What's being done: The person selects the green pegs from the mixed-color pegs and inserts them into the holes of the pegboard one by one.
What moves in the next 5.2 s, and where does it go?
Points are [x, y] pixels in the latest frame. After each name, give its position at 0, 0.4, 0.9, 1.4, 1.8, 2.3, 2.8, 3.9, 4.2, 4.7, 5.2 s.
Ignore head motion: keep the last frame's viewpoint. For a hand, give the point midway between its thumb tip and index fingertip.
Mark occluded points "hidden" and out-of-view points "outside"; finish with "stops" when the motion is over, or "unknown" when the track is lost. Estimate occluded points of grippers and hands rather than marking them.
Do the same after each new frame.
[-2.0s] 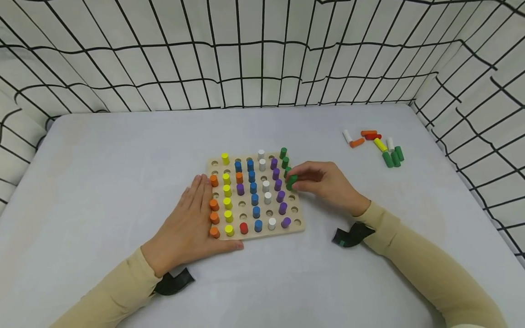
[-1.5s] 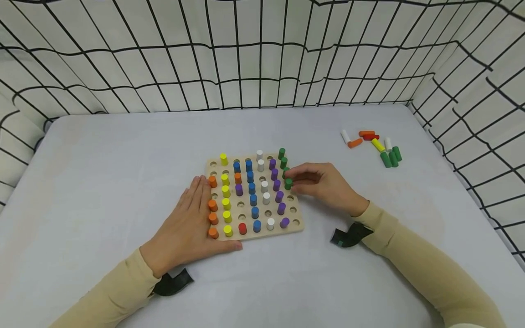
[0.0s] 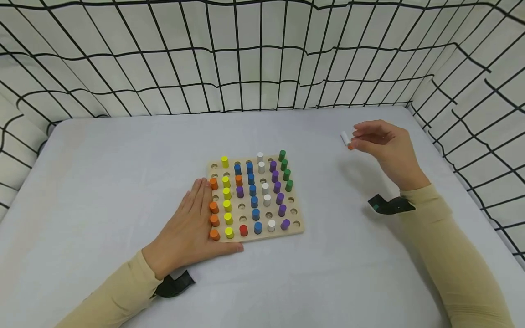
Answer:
right hand: [342, 138] [374, 133] [396, 140] [391, 144] [384, 147] [384, 149] [385, 152] [388, 150] [387, 148] [384, 147] [381, 144]

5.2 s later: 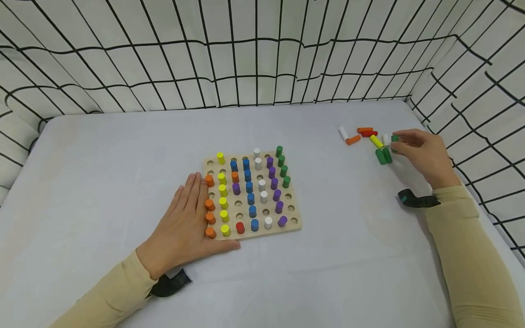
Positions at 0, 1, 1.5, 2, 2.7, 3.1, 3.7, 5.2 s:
green peg: [395, 142] [365, 144] [351, 151] [339, 158] [316, 175] [305, 185] [296, 191] [291, 191]
right hand: [379, 139] [351, 143] [336, 148] [325, 154] [303, 171] [291, 182] [283, 188] [280, 192]

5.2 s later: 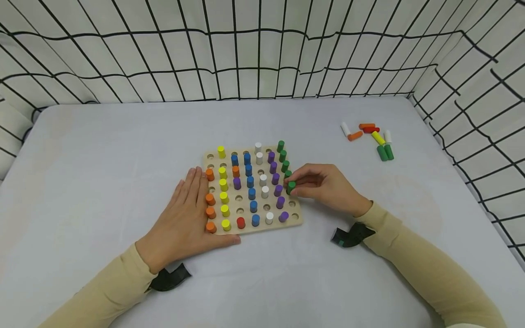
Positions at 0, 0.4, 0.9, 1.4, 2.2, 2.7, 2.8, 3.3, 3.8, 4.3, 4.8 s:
right hand: [281, 188] [280, 189] [282, 188] [306, 165] [372, 141] [381, 145] [382, 145] [375, 152] [372, 154] [375, 157] [377, 154]

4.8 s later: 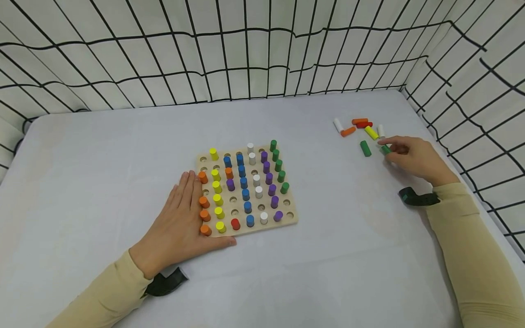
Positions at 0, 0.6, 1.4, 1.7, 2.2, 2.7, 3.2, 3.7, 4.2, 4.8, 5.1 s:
green peg: [386, 149] [390, 146] [394, 141] [390, 141] [378, 143] [361, 146] [345, 155] [326, 169] [307, 187] [297, 191] [294, 195]
right hand: [371, 149] [374, 146] [379, 139] [374, 139] [362, 140] [346, 144] [331, 153] [313, 168] [295, 186] [285, 193] [282, 196]

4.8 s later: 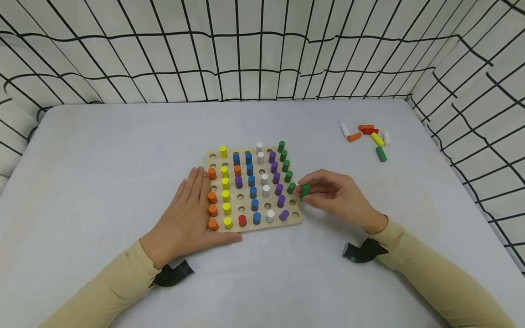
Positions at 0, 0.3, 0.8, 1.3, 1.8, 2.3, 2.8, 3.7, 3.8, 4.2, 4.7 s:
green peg: [304, 191] [301, 195] [298, 197] [295, 198] stops
right hand: [292, 192] [289, 196] [287, 198] [285, 199] [285, 200] [288, 201] [301, 187] [350, 144] [354, 142] [367, 137] [369, 146]

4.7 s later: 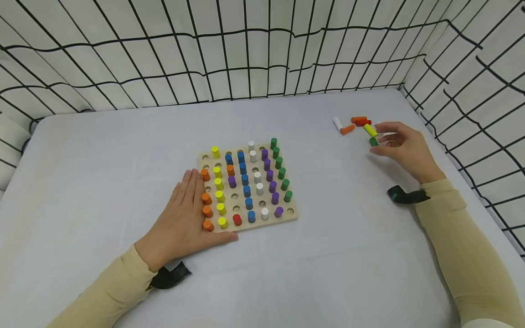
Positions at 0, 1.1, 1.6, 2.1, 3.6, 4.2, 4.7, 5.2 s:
green peg: [373, 143] [373, 144] [372, 146] [369, 142] [341, 153] [326, 165] [316, 174] [307, 183]
right hand: [362, 139] [361, 144] [360, 147] [358, 144] [329, 151] [316, 163] [307, 173] [299, 182]

